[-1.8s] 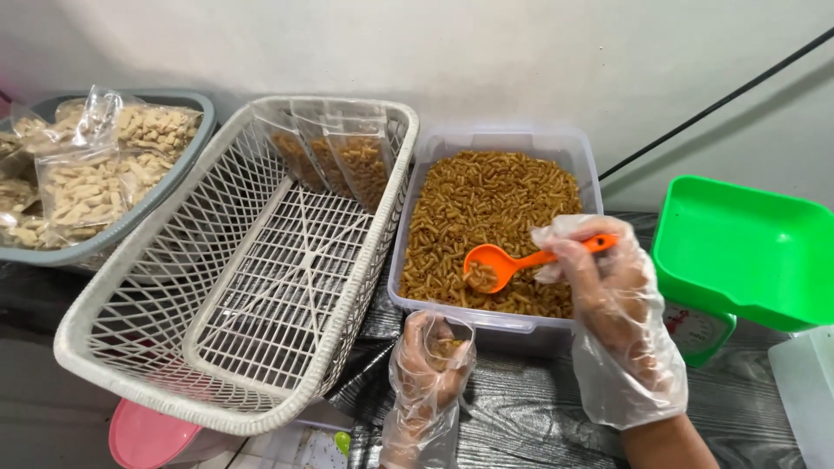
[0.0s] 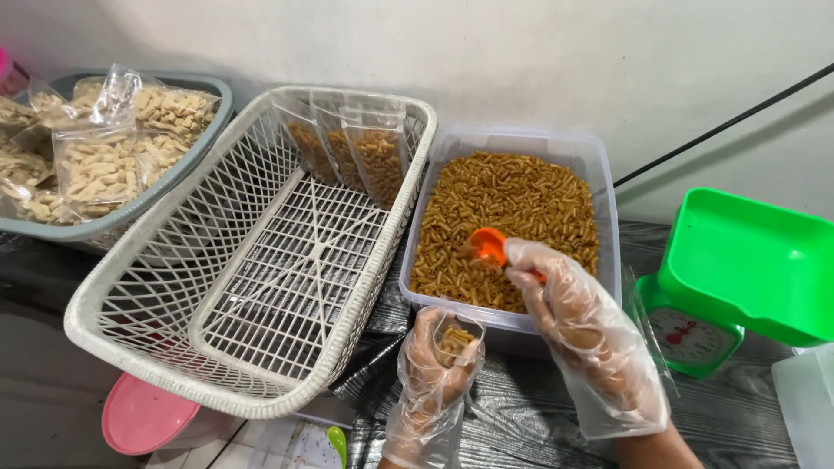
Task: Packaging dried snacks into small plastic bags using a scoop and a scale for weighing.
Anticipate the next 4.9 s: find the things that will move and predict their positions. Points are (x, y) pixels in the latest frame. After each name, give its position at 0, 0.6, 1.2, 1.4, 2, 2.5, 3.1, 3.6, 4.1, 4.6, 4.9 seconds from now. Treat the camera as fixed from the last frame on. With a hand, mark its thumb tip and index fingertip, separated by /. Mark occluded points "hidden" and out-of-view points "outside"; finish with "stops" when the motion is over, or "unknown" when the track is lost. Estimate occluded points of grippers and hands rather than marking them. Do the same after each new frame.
orange plastic scoop: (502, 251) (520, 263) (484, 303) (488, 300) (505, 279) (496, 272) (490, 294) (529, 243) (479, 268) (514, 265) (508, 292)
right hand: (523, 279)/(513, 257) (590, 279)/(586, 271) (569, 398)/(556, 384) (577, 389)/(556, 379) (550, 282)/(542, 269) (562, 262)/(562, 256) (576, 376)/(570, 359) (569, 293)/(568, 284) (529, 282)/(515, 271) (609, 264)/(610, 260) (615, 316)/(603, 307)

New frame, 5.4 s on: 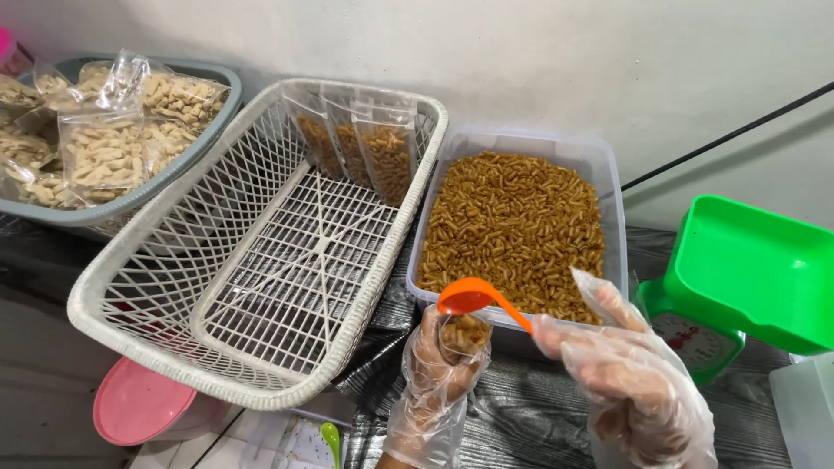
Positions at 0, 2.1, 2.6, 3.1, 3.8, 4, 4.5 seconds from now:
orange plastic scoop: (494, 296) (537, 293) (537, 293) (523, 259) (486, 277) (489, 282) (468, 263)
small clear bag of brown snacks: (464, 337) (522, 408) (459, 363) (456, 355) (445, 353) stops
left hand: (486, 339)/(457, 310) outside/(494, 356) (491, 375)/(440, 331) (481, 371)/(437, 332) (470, 366)/(428, 334) stops
right hand: (598, 399)/(583, 361) (598, 390)/(549, 388) (639, 323)/(582, 295) (624, 277)/(579, 264) (532, 311)/(524, 292) (528, 287)/(521, 275) (513, 275)/(507, 265)

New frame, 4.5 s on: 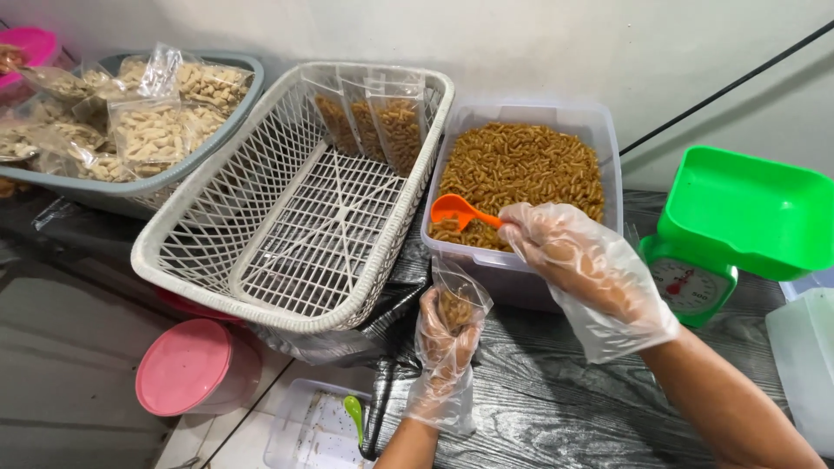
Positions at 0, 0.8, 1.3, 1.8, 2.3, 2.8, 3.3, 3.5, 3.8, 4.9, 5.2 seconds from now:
orange plastic scoop: (474, 214) (512, 221) (522, 227) (500, 253) (510, 189) (482, 229) (500, 222) (503, 229) (488, 251) (499, 226) (499, 226)
small clear bag of brown snacks: (457, 304) (461, 306) (469, 304) (471, 302) (478, 310) (463, 308) (463, 305) (461, 305) (462, 304) (486, 319) (523, 339)
left hand: (481, 315)/(443, 287) (491, 321)/(441, 275) (505, 309)/(451, 265) (505, 307)/(454, 263) (507, 321)/(459, 276) (494, 318)/(443, 276) (495, 318)/(444, 273) (492, 314)/(439, 272) (493, 315)/(442, 272) (514, 338)/(469, 282) (540, 370)/(513, 291)
right hand: (516, 223)/(510, 216) (565, 220)/(552, 222) (581, 229)/(561, 222) (571, 287)/(520, 262) (574, 233)/(539, 212) (576, 252)/(525, 245) (547, 217)/(537, 215) (572, 243)/(547, 231) (561, 289)/(515, 274) (526, 320)/(503, 278) (545, 334)/(538, 319)

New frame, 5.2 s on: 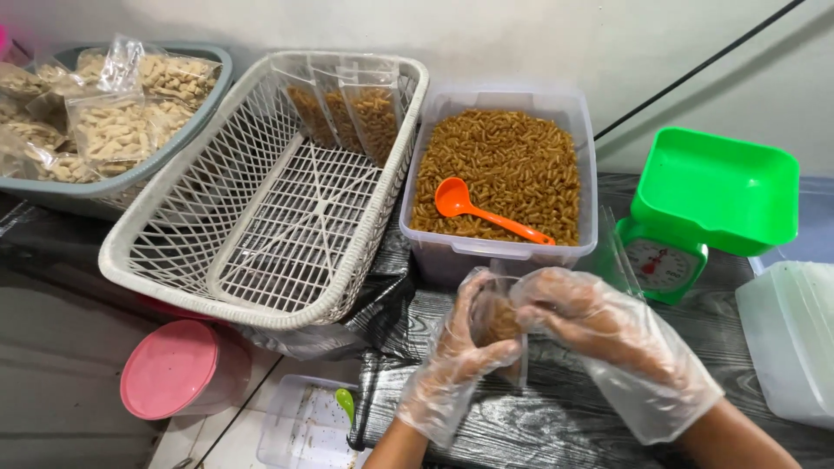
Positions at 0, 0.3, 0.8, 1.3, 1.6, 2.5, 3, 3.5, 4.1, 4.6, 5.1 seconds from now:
orange plastic scoop: (476, 211) (476, 211) (476, 211) (477, 212) (476, 211) (459, 207) (477, 206) (465, 217) (480, 179) (468, 219) (479, 202)
small clear bag of brown snacks: (502, 322) (535, 335) (529, 322) (440, 284) (453, 288) (435, 281) stops
left hand: (517, 350)/(491, 275) (539, 372)/(539, 313) (555, 368)/(500, 279) (470, 286)/(423, 257) (469, 297)/(429, 265) (456, 294)/(420, 273) (454, 289)/(422, 272) (456, 287)/(429, 275) (452, 293)/(421, 278) (452, 296)/(428, 280) (459, 293)/(428, 275)
right hand: (522, 316)/(516, 302) (569, 315)/(571, 319) (596, 311)/(546, 301) (523, 219)/(519, 211) (507, 223)/(511, 221) (508, 238)/(506, 231) (520, 203)/(514, 198) (523, 240)/(529, 262) (523, 211)/(511, 202) (555, 215)/(526, 222) (527, 210)/(520, 200)

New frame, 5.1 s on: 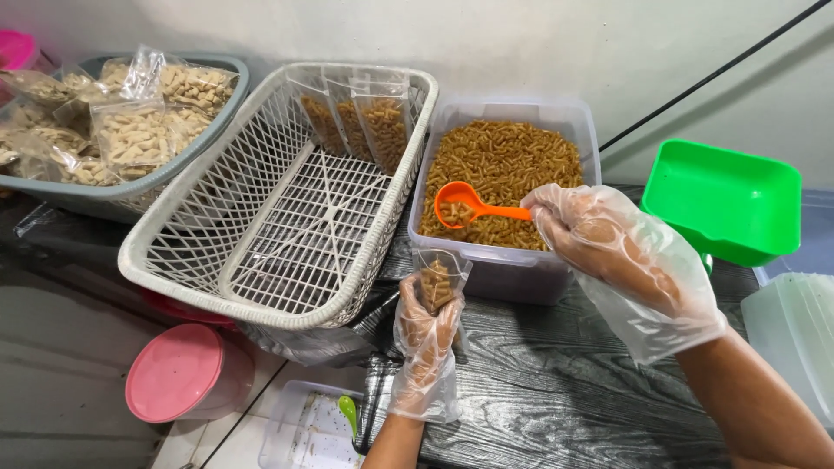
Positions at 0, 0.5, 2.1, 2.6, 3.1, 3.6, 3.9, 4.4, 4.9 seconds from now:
orange plastic scoop: (485, 210) (473, 225) (496, 221) stops
small clear bag of brown snacks: (439, 283) (442, 282) (453, 294) (474, 305) (498, 317) (522, 331) (530, 320) (532, 305) (526, 296)
left hand: (464, 299)/(433, 280) (460, 295)/(434, 280) (476, 310)/(447, 292) (493, 317)/(461, 295) (516, 354)/(488, 292) (528, 364)/(528, 316) (510, 357)/(511, 319) (480, 339)/(487, 307) (473, 325)/(481, 306)
right hand: (532, 217)/(525, 208) (574, 252)/(531, 241) (478, 419)/(468, 412) (552, 293)/(519, 294) (532, 331)/(523, 303) (553, 320)/(552, 316) (580, 298)/(569, 306) (590, 290)/(585, 298) (586, 276)/(584, 287)

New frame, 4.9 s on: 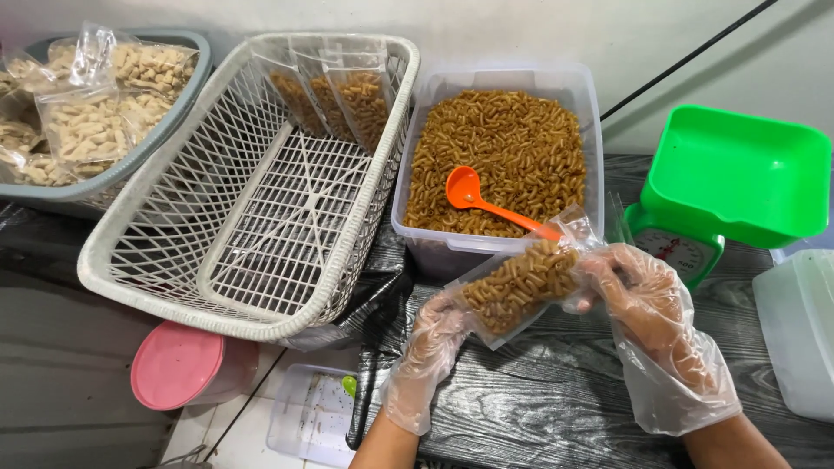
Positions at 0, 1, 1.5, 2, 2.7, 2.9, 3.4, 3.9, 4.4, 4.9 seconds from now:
small clear bag of brown snacks: (520, 285) (512, 290) (522, 285) (520, 291) (520, 299) (515, 303) (528, 312) (535, 336) (541, 338) (661, 277)
left hand: (464, 317)/(473, 296) (464, 306)/(467, 302) (469, 306)/(470, 303) (478, 315)/(474, 319) (476, 315)/(485, 302) (472, 310)/(479, 304) (495, 326)/(493, 316) (506, 339)/(515, 311) (535, 358)/(538, 312) (659, 303)/(670, 282)
right hand: (584, 262)/(582, 274) (573, 282)/(563, 292) (585, 289)/(569, 283) (584, 290)/(567, 288) (585, 292)/(567, 291) (581, 294)/(563, 295) (574, 292)/(560, 291) (575, 343)/(558, 324) (587, 364)/(574, 313) (720, 288)/(694, 273)

